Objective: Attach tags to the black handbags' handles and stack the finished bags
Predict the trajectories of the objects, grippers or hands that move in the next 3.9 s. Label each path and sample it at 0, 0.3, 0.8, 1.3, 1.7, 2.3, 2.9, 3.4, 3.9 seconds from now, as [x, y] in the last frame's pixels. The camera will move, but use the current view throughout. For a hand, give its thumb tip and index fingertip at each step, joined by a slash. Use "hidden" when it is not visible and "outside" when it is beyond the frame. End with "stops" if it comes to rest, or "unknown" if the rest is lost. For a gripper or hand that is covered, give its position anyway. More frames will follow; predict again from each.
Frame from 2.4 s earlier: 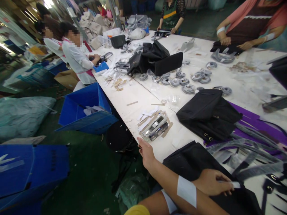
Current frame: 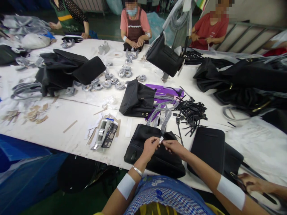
white wrapping strip: [161, 140] [162, 140] [159, 141] [158, 142] [159, 142] [159, 142] [158, 142] [157, 143] [157, 150]
left hand: [160, 140]/[161, 142] [162, 140]/[162, 143] [160, 139]/[161, 140] [160, 139]/[160, 140] [162, 140]/[161, 139] [161, 141]/[157, 136] [159, 142]/[155, 133] [157, 141]/[157, 135] [161, 142]/[157, 136]
right hand: [162, 143]/[163, 146] [165, 141]/[168, 141] [172, 140]/[173, 137] [163, 144]/[161, 143] [162, 141]/[160, 143] [163, 141]/[162, 143] [161, 140]/[158, 140] [167, 149]/[164, 148] [162, 137]/[158, 136]

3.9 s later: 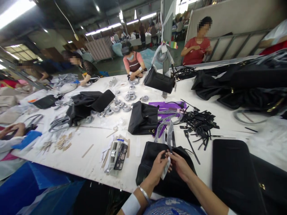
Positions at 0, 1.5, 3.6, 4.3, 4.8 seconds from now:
black handbag with wrapped handles: [165, 170] [87, 98] stops
black handbag with gold clasp: [206, 85] [206, 85] hidden [220, 131] [210, 164]
left hand: [168, 158]/[166, 152] [126, 118]/[125, 116] unknown
right hand: [169, 153]/[166, 151] [201, 157]/[196, 157] unknown

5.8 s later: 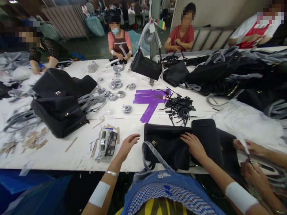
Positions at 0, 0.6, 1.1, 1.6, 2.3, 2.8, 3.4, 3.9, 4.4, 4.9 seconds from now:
black handbag with gold clasp: [167, 146] [166, 137] [170, 139] [169, 140] [166, 139] [170, 141] [173, 142] stops
white wrapping strip: hidden hidden hidden hidden [136, 132] [146, 162] [151, 173] [151, 172] [156, 173] [156, 176]
left hand: [137, 139]/[139, 135] [150, 146]/[150, 144] [162, 175]/[159, 166] [143, 170]/[145, 164] [135, 132]/[134, 132] [152, 161]/[150, 164] [160, 176]/[155, 175] [160, 178]/[156, 175] [164, 175]/[162, 171] [164, 181]/[161, 177]
right hand: [192, 144]/[180, 138] [170, 156]/[167, 153] [165, 157]/[163, 155] [163, 169]/[159, 167] [165, 164]/[162, 162] [171, 154]/[168, 152] [173, 156]/[170, 153] [173, 158]/[170, 155] [168, 167]/[164, 165] [167, 172]/[168, 174]

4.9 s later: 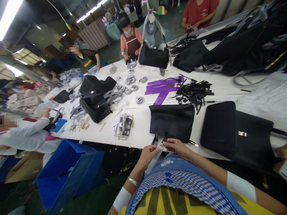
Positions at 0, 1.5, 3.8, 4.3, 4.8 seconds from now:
black handbag with gold clasp: [172, 122] [172, 122] [173, 121] [168, 121] [165, 94]
white wrapping strip: [158, 149] [160, 150] [165, 137] [161, 133] [153, 116]
left hand: [161, 150]/[161, 149] [163, 146]/[163, 145] [154, 157]/[155, 162] [150, 147]/[154, 151] [129, 128]/[133, 133]
right hand: [163, 143]/[166, 146] [164, 139]/[165, 142] [181, 128]/[182, 129] [181, 127]/[182, 127] unknown

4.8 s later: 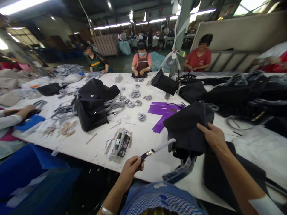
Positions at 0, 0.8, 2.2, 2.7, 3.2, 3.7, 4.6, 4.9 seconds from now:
black handbag with gold clasp: [189, 128] [150, 132] [162, 127] [161, 142] [164, 147] [168, 150] [163, 157] [164, 158]
black leather tag with strap: hidden hidden hidden hidden hidden [192, 128] [179, 134] [175, 136]
left hand: [142, 158]/[143, 163] [136, 154]/[134, 159] [146, 128]/[146, 128] [169, 120]/[173, 118] [163, 158]/[169, 153] [163, 143]/[165, 142] [170, 133]/[171, 132] [169, 135]/[173, 137]

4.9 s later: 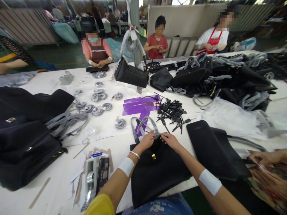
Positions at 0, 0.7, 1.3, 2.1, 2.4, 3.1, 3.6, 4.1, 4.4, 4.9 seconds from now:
black leather tag with strap: [161, 136] [161, 134] [157, 134] [153, 134] [152, 135] [154, 135] [153, 136] [155, 135] [155, 134] [156, 133]
left hand: [155, 138]/[159, 138] [150, 136]/[150, 135] [156, 133]/[156, 132] [152, 133]/[151, 130] [150, 135]/[150, 129] [151, 135]/[150, 127] [151, 132]/[148, 125] [153, 131]/[152, 131] [153, 131]/[153, 132] [153, 131]/[154, 133]
right hand: [162, 136]/[159, 136] [162, 137]/[162, 132] [158, 137]/[156, 134] [157, 137]/[152, 133] [156, 137]/[151, 133] [156, 135]/[154, 132] [154, 138]/[151, 136] [155, 137]/[154, 135] [157, 135]/[155, 133] [157, 134]/[156, 132]

